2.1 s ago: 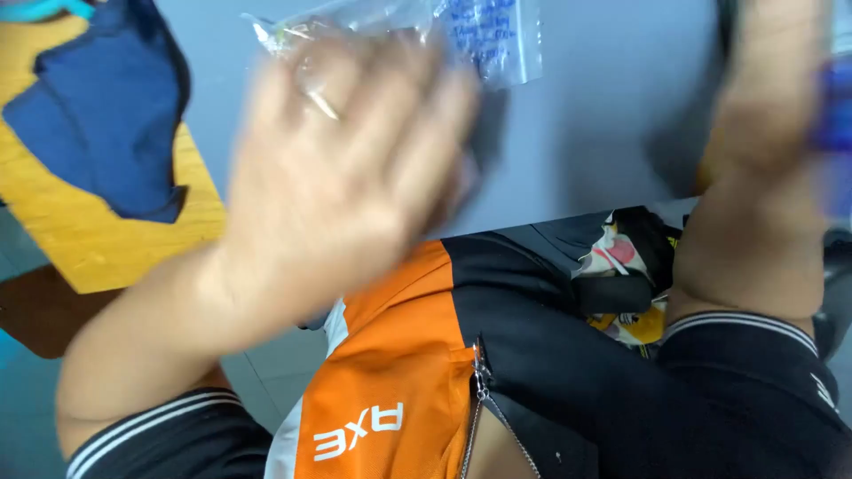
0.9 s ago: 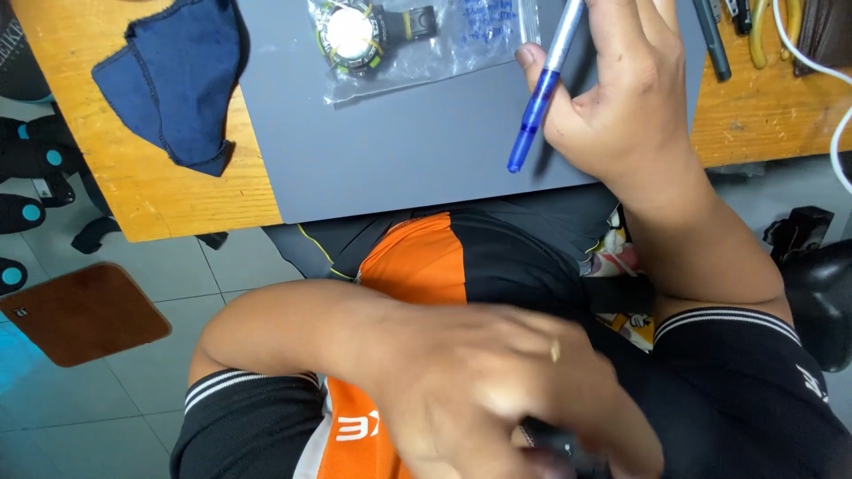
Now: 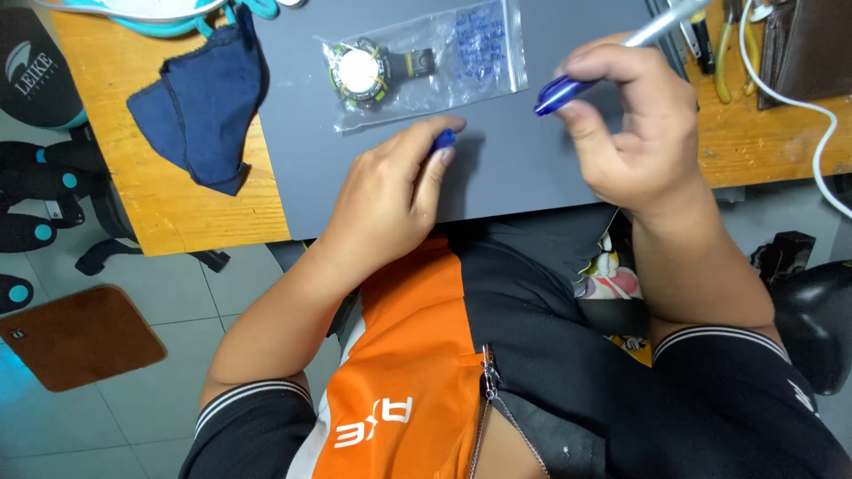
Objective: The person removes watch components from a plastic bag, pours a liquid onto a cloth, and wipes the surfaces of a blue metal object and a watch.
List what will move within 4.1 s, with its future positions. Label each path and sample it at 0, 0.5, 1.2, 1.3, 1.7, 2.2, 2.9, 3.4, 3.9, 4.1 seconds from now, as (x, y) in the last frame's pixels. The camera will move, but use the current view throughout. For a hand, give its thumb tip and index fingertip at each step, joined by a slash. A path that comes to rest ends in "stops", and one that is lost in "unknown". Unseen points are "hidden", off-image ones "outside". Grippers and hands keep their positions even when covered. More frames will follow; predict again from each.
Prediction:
blue and silver marker pen: (626, 48) hidden hidden hidden (604, 106) (658, 62) outside stops
small blue pen cap: (443, 138) (457, 115) (484, 135) (489, 133) (512, 141) (620, 117) (631, 107) stops
labelled plastic bag with black and green watch: (426, 64) (426, 64) (426, 64) (426, 64) (426, 64) (426, 64) (432, 70) (449, 100) (456, 103) (464, 117)
left hand: (450, 155)/(459, 131) (461, 131)/(473, 100) (488, 148)/(497, 119) (493, 153)/(502, 124) (501, 147)/(508, 132) (440, 120)/(411, 47) (390, 101)/(351, 19) (391, 160)/(380, 116) (436, 151)/(450, 98) (456, 157)/(473, 109)
right hand: (547, 105)/(558, 75) (747, 63)/(679, 45) (675, 82)/(606, 88) (657, 84)/(585, 98) (644, 76)/(596, 100) outside/(649, 21) (522, 77)/outside (537, 74)/(517, 64) (539, 55)/(538, 88) (545, 67)/(533, 95)

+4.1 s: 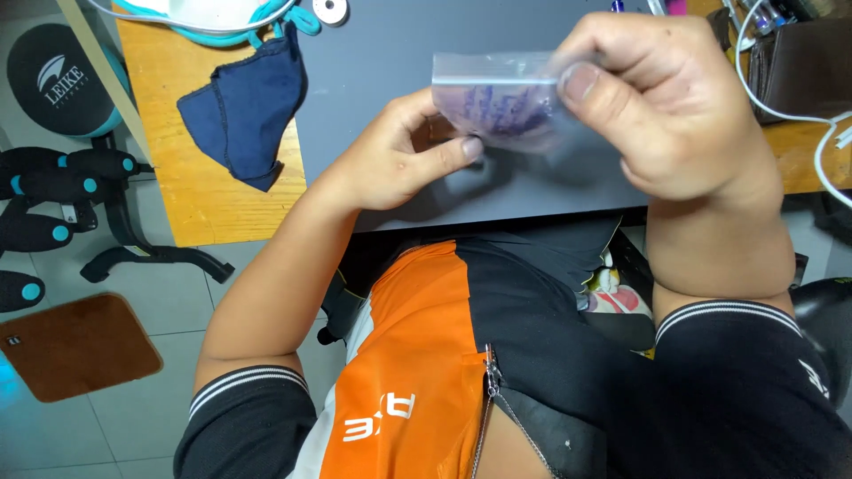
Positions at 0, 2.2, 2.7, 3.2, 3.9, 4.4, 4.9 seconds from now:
labelled plastic bag with black and green watch: (493, 106) (470, 40) (466, 17) (486, 39) (513, 17) (501, 6) outside
yellow rubber band: hidden hidden hidden hidden outside outside (572, 3)
left hand: (477, 152)/(493, 110) (460, 47)/(453, 32) (449, 26)/(444, 15) (461, 60)/(477, 28) (479, 53)/(494, 38) (465, 40)/(480, 34) (462, 27)/(474, 13)

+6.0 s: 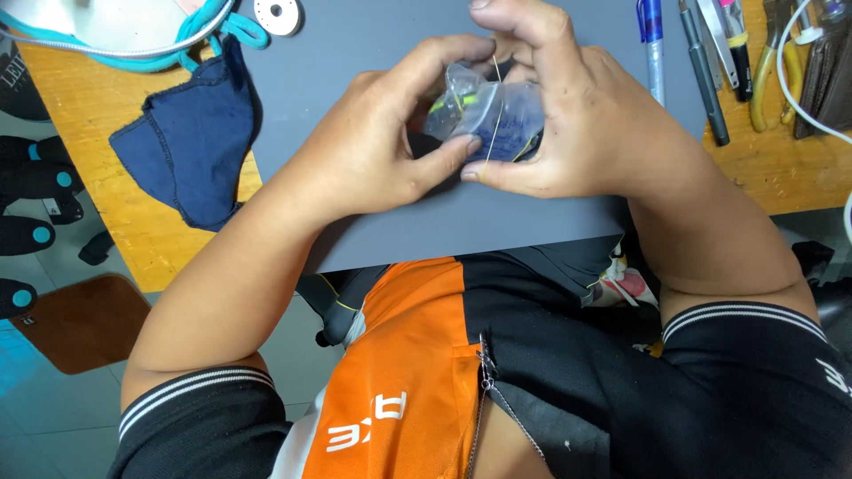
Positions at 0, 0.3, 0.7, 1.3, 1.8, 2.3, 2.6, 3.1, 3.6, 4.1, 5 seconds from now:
labelled plastic bag with black and green watch: (487, 114) (487, 134) (486, 81) (434, 34) (397, 49) (424, 57) (460, 81) (489, 133) (473, 88) (473, 87) (493, 94)
yellow rubber band: (497, 117) (493, 139) (484, 90) (436, 86) (412, 96) (417, 83) (436, 103) (476, 122) (491, 84) (488, 88) (544, 40)
left hand: (469, 141)/(481, 52) (467, 158)/(514, 90) (469, 116)/(475, 59) (384, 29)/(381, 2) (322, 35)/(367, 14) (343, 42)/(367, 10) (396, 96)/(429, 19) (441, 127)/(475, 82) (464, 115)/(466, 61) (465, 104)/(473, 49) (483, 105)/(492, 56)
right hand: (471, 176)/(486, 14) (465, 187)/(485, 20) (486, 144)/(504, 9) (453, 176)/(460, 155) (464, 129)/(475, 166) (492, 84)/(487, 138) (489, 96)/(486, 103) (532, 51)/(563, 92) (518, 157)/(477, 121) (541, 134)/(500, 114) (536, 127)/(529, 71)

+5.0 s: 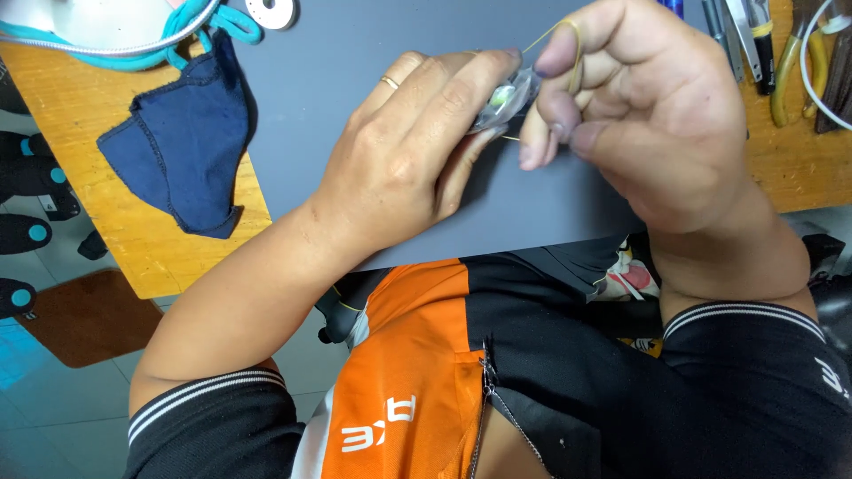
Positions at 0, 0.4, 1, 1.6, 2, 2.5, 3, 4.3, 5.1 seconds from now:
labelled plastic bag with black and green watch: (503, 100) (494, 49) (446, 42) (440, 109) (411, 59) (421, 152) (476, 106) (455, 38) (474, 86)
yellow rubber band: (559, 40) (490, 69) (424, 58) (515, 107) (491, 57) (517, 191) (506, 69) (478, 45) (457, 78)
left hand: (492, 111)/(502, 59) (473, 90)/(459, 27) (371, 30)/(394, 8) (372, 86)/(445, 23) (354, 43)/(400, 49) (366, 114)/(458, 77) (413, 99)/(471, 35) (452, 80)/(418, 14) (418, 74)/(449, 61)
right hand: (549, 134)/(542, 73) (504, 186)/(482, 143) (492, 111)/(489, 61) (692, 90)/outside (478, 187)/(487, 160) (542, 264)/(544, 198) (794, 151)/outside (631, 273)/(486, 77) (441, 127)/(499, 70)

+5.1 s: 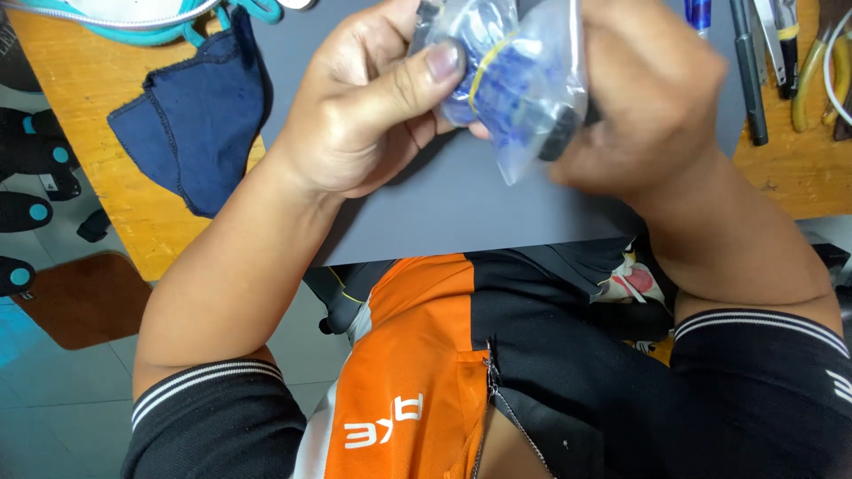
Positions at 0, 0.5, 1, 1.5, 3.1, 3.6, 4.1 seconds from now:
labelled plastic bag with black and green watch: (506, 77) (484, 90) (501, 65) (497, 39) (452, 0) hidden hidden
yellow rubber band: (485, 69) (464, 79) (502, 59) (497, 34) outside hidden hidden
left hand: (451, 62)/(480, 51) (447, 49)/(498, 35) (457, 72)/outside (476, 62)/(464, 1) (394, 4)/outside outside outside
right hand: (466, 119)/(528, 64) (479, 215)/(506, 165) (818, 26)/(532, 31) (817, 18)/(516, 58) (522, 110)/outside unknown

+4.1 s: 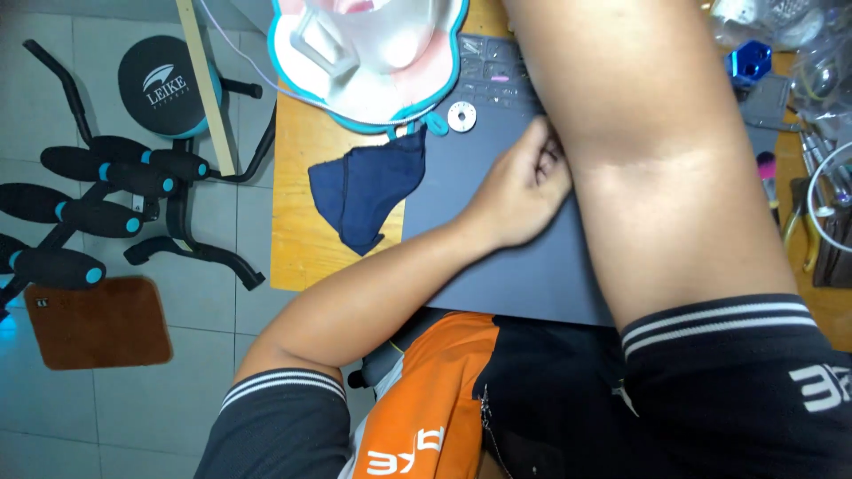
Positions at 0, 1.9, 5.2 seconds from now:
labelled plastic bag with dark watch: hidden (809, 152) (622, 161)
left hand: (567, 149)/(568, 138) (602, 215)/(612, 181) (546, 117)/(519, 157)
right hand: (525, 8)/(532, 9) (795, 171)/(811, 187) unknown

